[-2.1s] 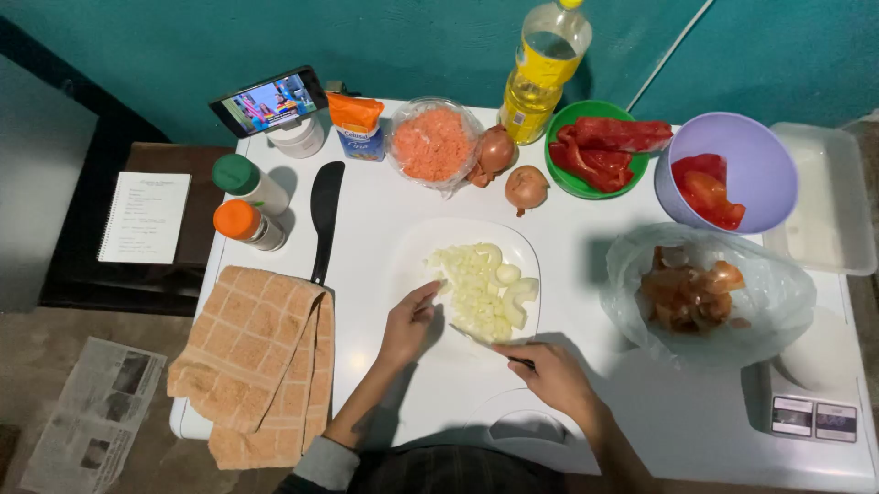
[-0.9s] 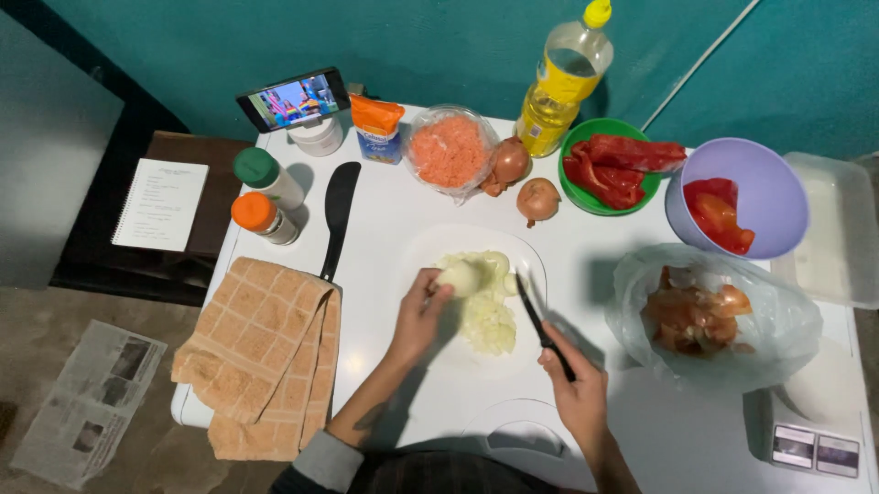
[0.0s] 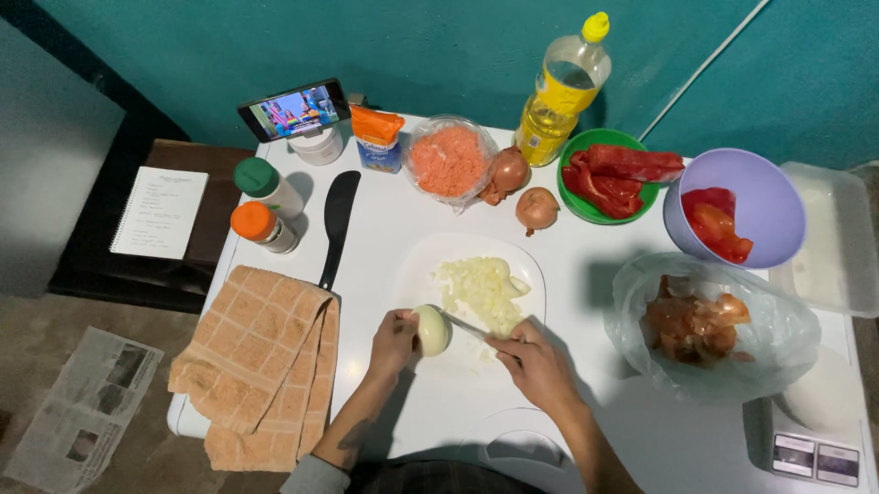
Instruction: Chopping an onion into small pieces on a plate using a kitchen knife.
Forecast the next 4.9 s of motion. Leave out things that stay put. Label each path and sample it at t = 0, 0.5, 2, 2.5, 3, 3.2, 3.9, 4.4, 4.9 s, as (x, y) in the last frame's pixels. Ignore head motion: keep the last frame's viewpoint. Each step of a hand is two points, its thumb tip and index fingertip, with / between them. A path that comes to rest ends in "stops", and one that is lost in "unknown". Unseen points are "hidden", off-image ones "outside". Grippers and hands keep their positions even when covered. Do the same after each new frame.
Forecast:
black-handled kitchen knife: (486, 336) (482, 313) (473, 329) (477, 335) (490, 362) (491, 358) (467, 329) (480, 358) (459, 327)
peeled onion half: (430, 329) (427, 329) (451, 320) stops
left hand: (416, 313)/(417, 320) (408, 314)/(409, 317) (457, 340)/(444, 305) stops
right hand: (500, 356)/(487, 339) (483, 323)/(472, 304) (485, 361)/(473, 331) (476, 350)/(491, 350) (492, 376)/(505, 381) (492, 372)/(505, 379) (469, 345)/(476, 345) (480, 372)/(494, 377) (464, 346)/(471, 349)

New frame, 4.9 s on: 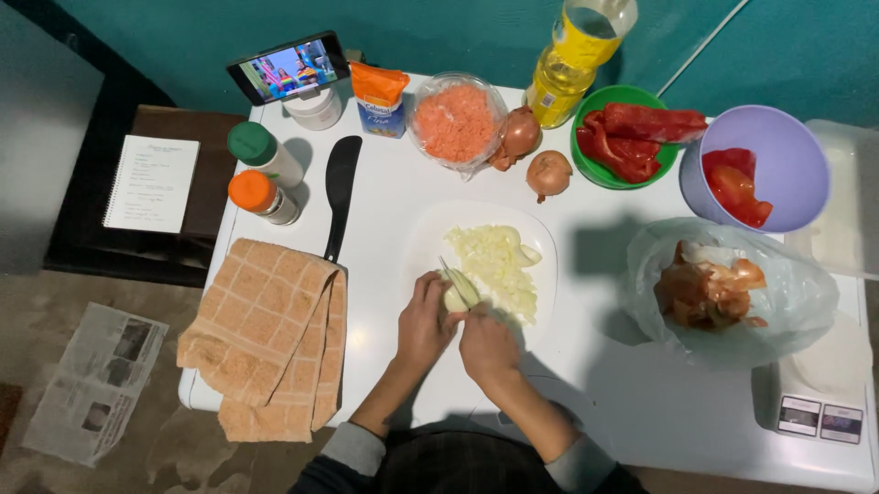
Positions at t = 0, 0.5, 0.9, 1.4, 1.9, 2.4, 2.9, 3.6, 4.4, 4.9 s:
black-handled kitchen knife: (466, 301) (479, 326) (497, 341) (474, 320) (466, 304) (484, 332) (482, 329) (458, 297) (462, 304) (472, 314)
right hand: (471, 320)/(478, 322) (476, 339)/(493, 338) (497, 359)/(515, 358) (473, 334)/(489, 337) (473, 323)/(476, 321) (483, 346)/(501, 335) (480, 341)/(497, 343) (457, 316)/(471, 317) (470, 320)/(479, 321) (476, 327)/(489, 327)

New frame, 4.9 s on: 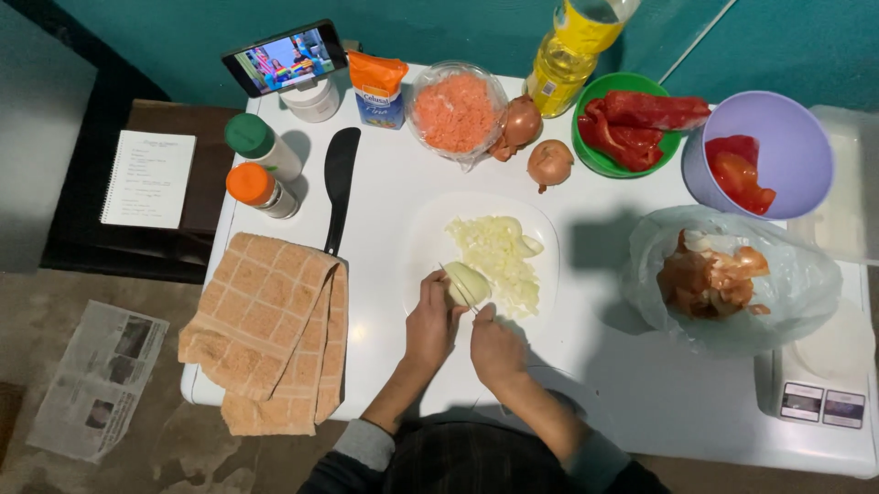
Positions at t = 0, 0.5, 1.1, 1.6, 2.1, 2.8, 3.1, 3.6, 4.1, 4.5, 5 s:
black-handled kitchen knife: (472, 307) (479, 314) (503, 338) (507, 346) (507, 346) (504, 344) (514, 360) (511, 328) stops
onion end slice: hidden hidden hidden hidden (455, 305) (451, 240) (463, 237) (449, 245) stops
left hand: (465, 307)/(447, 281) (470, 307)/(446, 281) (471, 306)/(442, 270) (473, 301)/(449, 258) (442, 312)/(441, 298) (446, 250)/(440, 235) (443, 257)/(448, 213) (468, 299)/(483, 270) (486, 310)/(471, 271) (479, 305)/(468, 277) (481, 299)/(466, 271)
right hand: (477, 321)/(489, 321) (481, 326)/(494, 325) (505, 352)/(516, 351) (508, 359)/(519, 360) (506, 359)/(519, 362) (503, 357)/(516, 359) (514, 375)/(529, 381) (516, 365)/(519, 325) (517, 369)/(512, 321) (515, 361)/(513, 321) (514, 361)/(508, 325)

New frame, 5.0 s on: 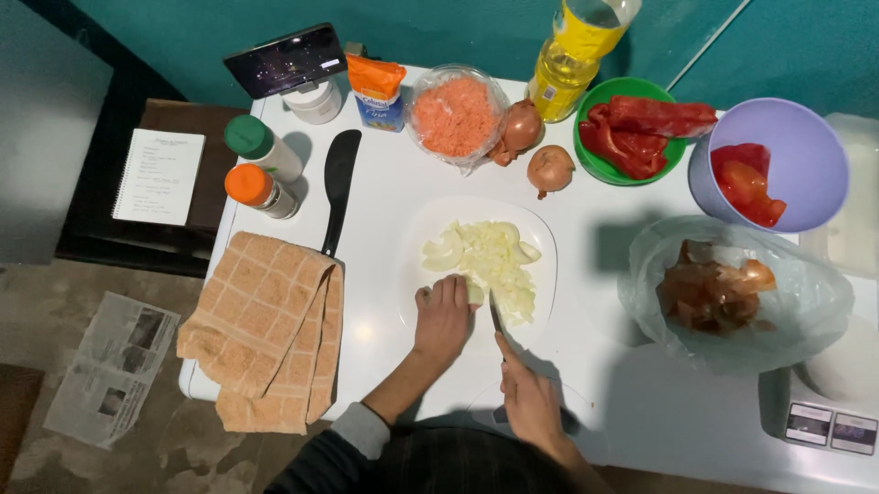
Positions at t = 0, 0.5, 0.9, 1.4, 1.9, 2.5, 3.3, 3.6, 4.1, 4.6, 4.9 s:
black-handled kitchen knife: (500, 333) (494, 324) (485, 310) (486, 325) (475, 304) (488, 314) (480, 315) (472, 307) (488, 324) (490, 333) (476, 315)
left hand: (475, 305)/(460, 276) (473, 308)/(462, 281) (471, 307)/(460, 280) (469, 307)/(457, 280) (467, 313)/(455, 280) (465, 311)/(454, 275) (459, 316)/(448, 285) (461, 310)/(448, 285) (454, 317)/(447, 286) (456, 314)/(443, 285) (456, 308)/(446, 286)
right hand: (506, 369)/(501, 333) (501, 354)/(498, 321) (490, 338)/(485, 305) (494, 354)/(491, 321) (482, 330)/(477, 301) (497, 346)/(493, 315) (481, 336)/(494, 330) (474, 322)/(487, 325) (490, 345)/(503, 346) (491, 357)/(507, 346) (476, 334)/(490, 335)

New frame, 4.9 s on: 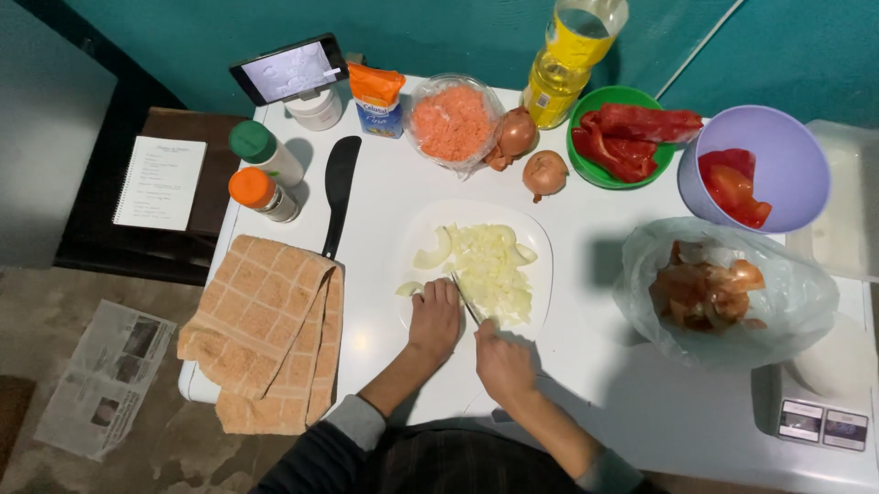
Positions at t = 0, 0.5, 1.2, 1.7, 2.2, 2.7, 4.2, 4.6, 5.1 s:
black-handled kitchen knife: (475, 317) (479, 322) (498, 326) (474, 314) (487, 334) (475, 323) (461, 310) (469, 322) (483, 341)
left hand: (456, 310)/(446, 289) (453, 313)/(447, 289) (460, 309)/(445, 279) (454, 302)/(445, 284) (453, 303)/(444, 282) (451, 307)/(448, 289) (454, 310)/(443, 306) stops
right hand: (476, 336)/(489, 337) (480, 341)/(493, 345) (498, 348)/(512, 341) (474, 333)/(486, 330) (490, 354)/(501, 353) (474, 342)/(488, 341) (473, 335)/(476, 330) (482, 346)/(483, 345) (500, 370)/(501, 356)

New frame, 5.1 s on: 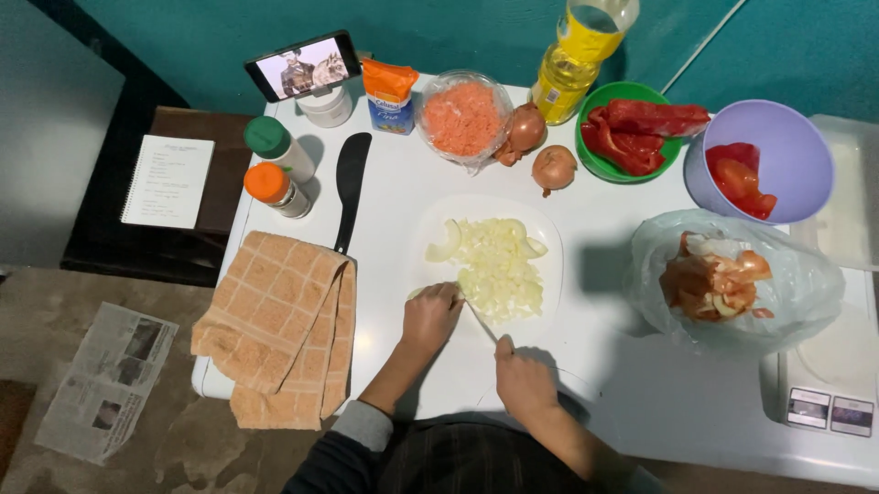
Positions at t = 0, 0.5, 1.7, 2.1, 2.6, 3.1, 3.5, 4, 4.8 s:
black-handled kitchen knife: (492, 335) (482, 324) (485, 326) (497, 333) (525, 313) (494, 315) (513, 344) (505, 329) (498, 315)
left hand: (462, 301)/(455, 295) (464, 304)/(453, 294) (460, 304)/(455, 300) (463, 301)/(451, 299) (485, 294)/(472, 279) (427, 295)/(434, 293) (442, 290)/(439, 285) (466, 300)/(456, 289) (463, 310)/(463, 309)
right hand: (509, 363)/(510, 349) (482, 344)/(495, 344) (500, 350)/(500, 334) (501, 351)/(510, 346) (527, 324)/(537, 323) (496, 327)/(507, 328) (520, 355)/(530, 356) (514, 356)/(510, 318) (517, 345)/(502, 315)

